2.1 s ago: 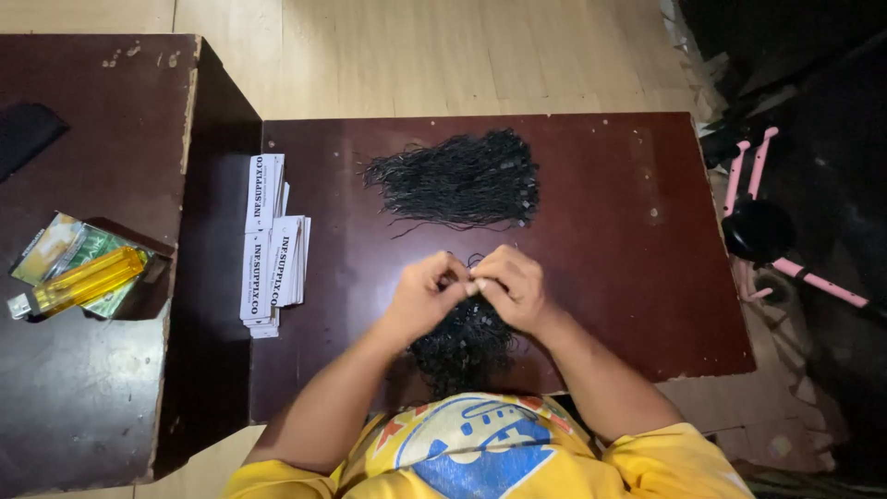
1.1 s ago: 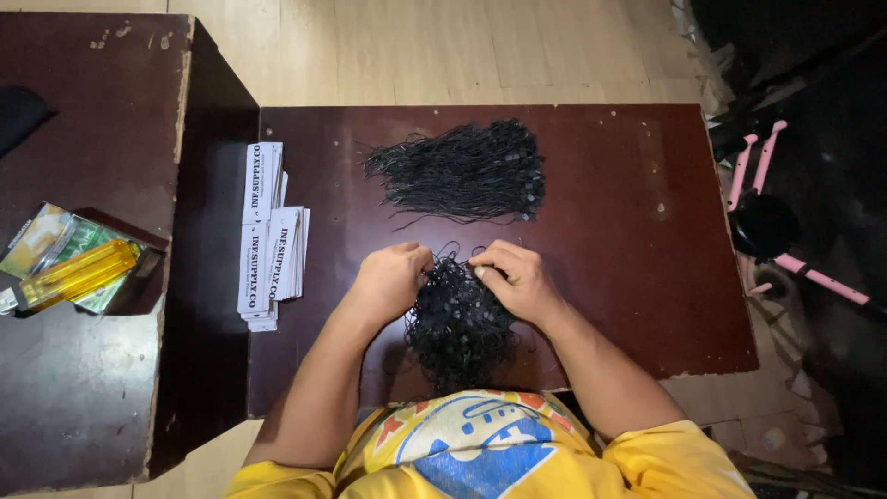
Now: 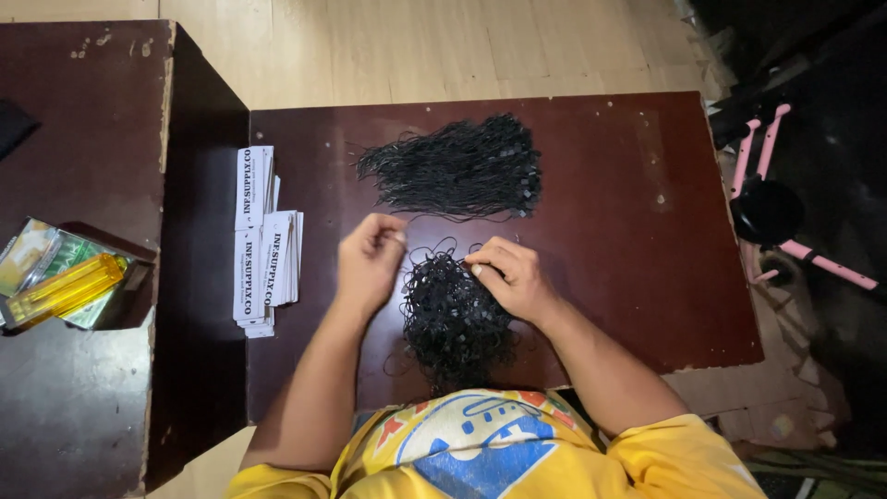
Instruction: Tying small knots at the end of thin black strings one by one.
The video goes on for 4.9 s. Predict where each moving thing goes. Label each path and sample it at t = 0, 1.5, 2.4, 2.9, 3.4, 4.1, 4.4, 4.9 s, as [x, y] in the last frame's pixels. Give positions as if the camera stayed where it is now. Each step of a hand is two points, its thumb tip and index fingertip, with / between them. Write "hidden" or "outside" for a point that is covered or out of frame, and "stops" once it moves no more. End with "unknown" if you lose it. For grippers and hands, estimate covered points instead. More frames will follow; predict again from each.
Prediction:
thin black string: hidden [474, 272] [465, 229] [464, 231] [463, 221] hidden hidden hidden
left hand: [400, 239]/[405, 229] [478, 287]/[471, 262] [410, 233]/[405, 233] [429, 260]/[435, 252] [454, 267]/[440, 247] [413, 245]/[425, 237] [432, 263]/[429, 256] [431, 258]/[424, 259]
right hand: [473, 263]/[465, 262] [475, 270]/[477, 264] [522, 231]/[524, 228] [531, 237]/[520, 235] [513, 241]/[501, 225] [497, 247]/[485, 238] [482, 256]/[471, 251] [476, 260]/[468, 245]

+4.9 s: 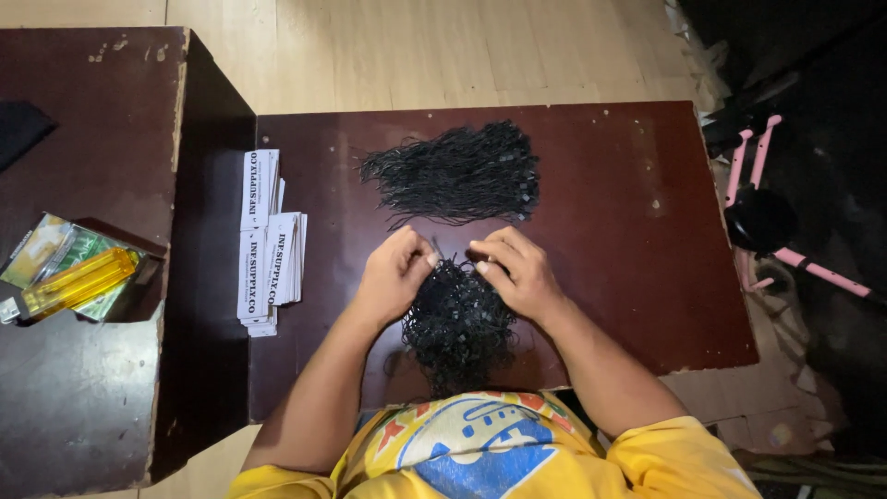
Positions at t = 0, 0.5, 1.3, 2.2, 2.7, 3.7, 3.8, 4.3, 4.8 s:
thin black string: hidden [465, 270] [473, 231] [470, 238] [468, 231] [468, 221] [469, 221] hidden hidden
left hand: [434, 258]/[427, 258] [466, 270]/[468, 271] [411, 234]/[415, 239] [414, 239]/[406, 243] [408, 239]/[399, 241] [437, 256]/[432, 240] [438, 254]/[433, 240] [432, 254]/[445, 238] [448, 274]/[450, 263]
right hand: [479, 259]/[470, 244] [468, 272]/[466, 266] [538, 223]/[542, 209] [528, 233]/[530, 227] [533, 230]/[530, 223] [528, 236]/[516, 227] [525, 235]/[514, 225] [503, 249]/[490, 235] [491, 254]/[479, 247]

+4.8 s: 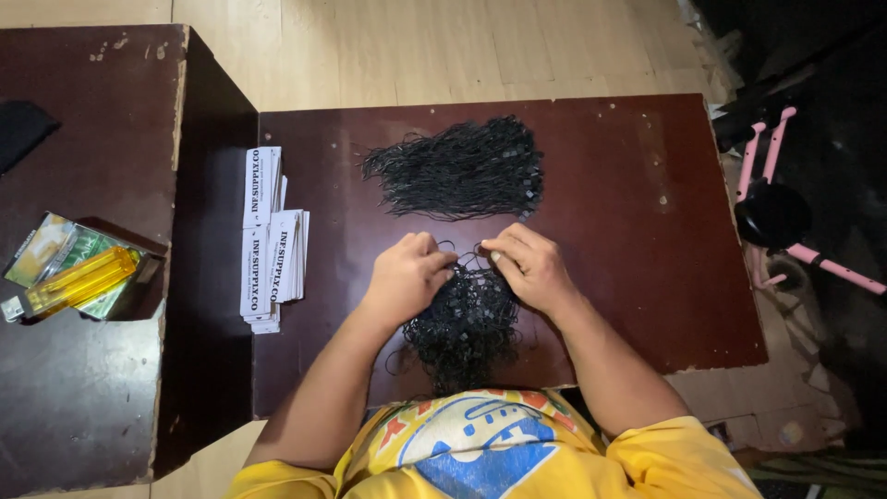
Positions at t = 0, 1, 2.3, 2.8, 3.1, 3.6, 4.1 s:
thin black string: hidden [491, 260] [479, 265] [477, 227] [470, 230] stops
left hand: [450, 272]/[452, 261] [461, 268]/[460, 275] [483, 297]/[485, 249] [407, 231]/[412, 232] [415, 240]/[410, 242] [394, 238]/[395, 230] [416, 256]/[420, 242]
right hand: [494, 251]/[481, 245] [523, 229]/[523, 240] [480, 264]/[479, 260] [551, 215]/[551, 205] [527, 227]/[526, 221] [545, 222]/[540, 217] [533, 237]/[521, 234]

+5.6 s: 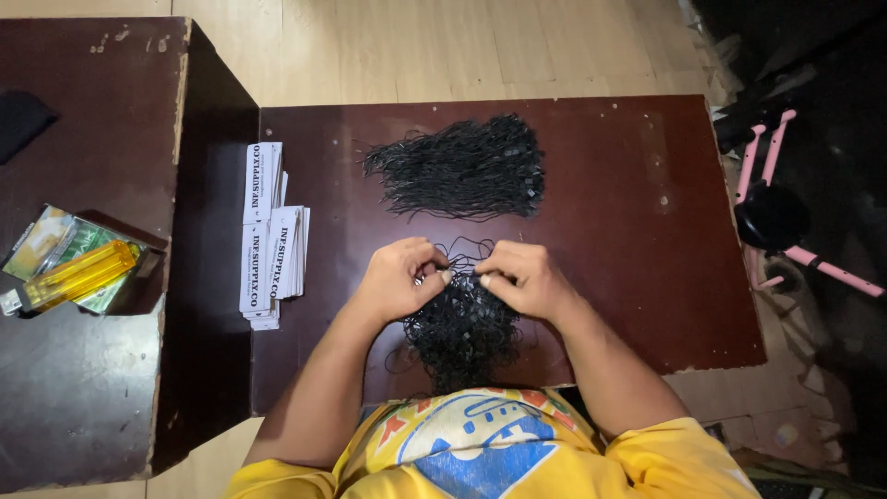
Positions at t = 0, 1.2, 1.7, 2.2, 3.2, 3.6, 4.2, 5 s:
thin black string: hidden hidden [482, 268] [512, 247] [492, 231] [508, 244] [504, 248] [477, 223]
left hand: [449, 277]/[447, 269] [447, 258]/[450, 247] [470, 274]/[473, 274] [467, 291]/[461, 294] [415, 235]/[420, 237] [442, 277]/[446, 271] [445, 281]/[444, 280] [410, 228]/[425, 232]
right hand: [482, 277]/[477, 276] [482, 270]/[490, 271] [488, 258]/[489, 256] [572, 206]/[576, 201] [572, 205]/[574, 205] [580, 204]/[582, 201] [575, 206]/[579, 203] [547, 217]/[548, 211]

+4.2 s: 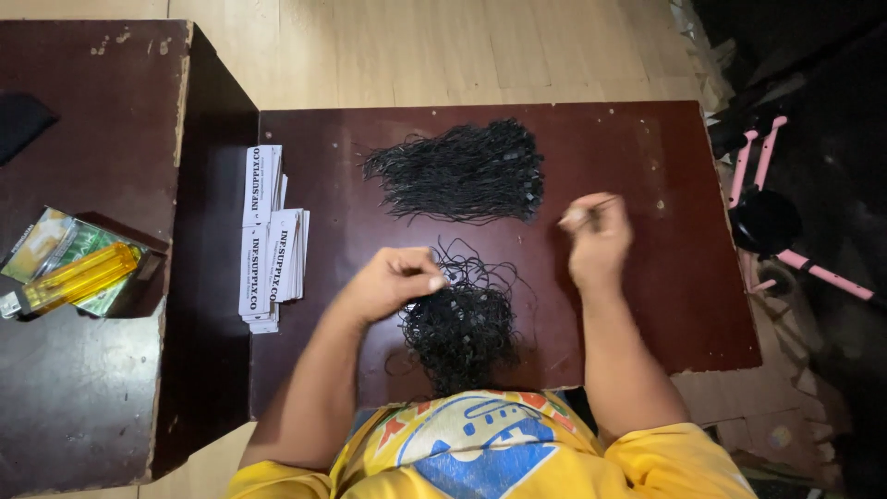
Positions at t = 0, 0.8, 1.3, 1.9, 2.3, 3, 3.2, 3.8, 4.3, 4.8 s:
thin black string: [504, 251] [478, 226] [472, 227] [471, 229] [472, 223] hidden hidden hidden hidden hidden
left hand: [446, 283]/[445, 282] [411, 231]/[425, 235] [416, 233]/[409, 232] [419, 253]/[427, 243] [419, 243]/[421, 225] [475, 281]/[467, 240] [464, 269]/[466, 239] [451, 269]/[451, 269] [459, 274]/[447, 277] [471, 277]/[468, 262]
right hand: [574, 210]/[579, 207] [547, 221]/[548, 215] [530, 228]/[531, 224] [534, 236]/[522, 236] [533, 236]/[524, 229] [499, 256]/[492, 243] [500, 256]/[488, 236] [483, 261]/[473, 257] [483, 260]/[471, 257] [471, 279]/[468, 272]

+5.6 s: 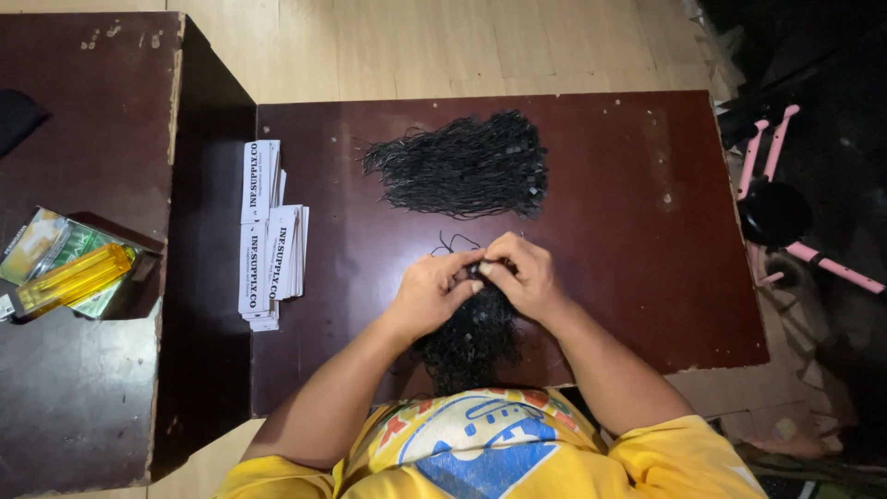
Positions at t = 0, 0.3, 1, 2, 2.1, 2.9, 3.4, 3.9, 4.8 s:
thin black string: [478, 266] [493, 260] [471, 225] [470, 227] [468, 227] [467, 223] [468, 217] hidden hidden
left hand: [478, 285]/[482, 257] [477, 285]/[470, 285] [405, 225]/[401, 229] [417, 240]/[419, 242] [431, 250]/[431, 253] [432, 254]/[427, 258] [429, 247]/[422, 227] [472, 274]/[465, 236] [421, 251]/[439, 252]
right hand: [481, 263]/[487, 260] [514, 231]/[522, 239] [543, 214]/[540, 205] [530, 232]/[523, 227] [517, 244]/[509, 243] [517, 239]/[513, 220] [511, 238]/[512, 210] [476, 264]/[467, 239] [488, 256]/[480, 253]

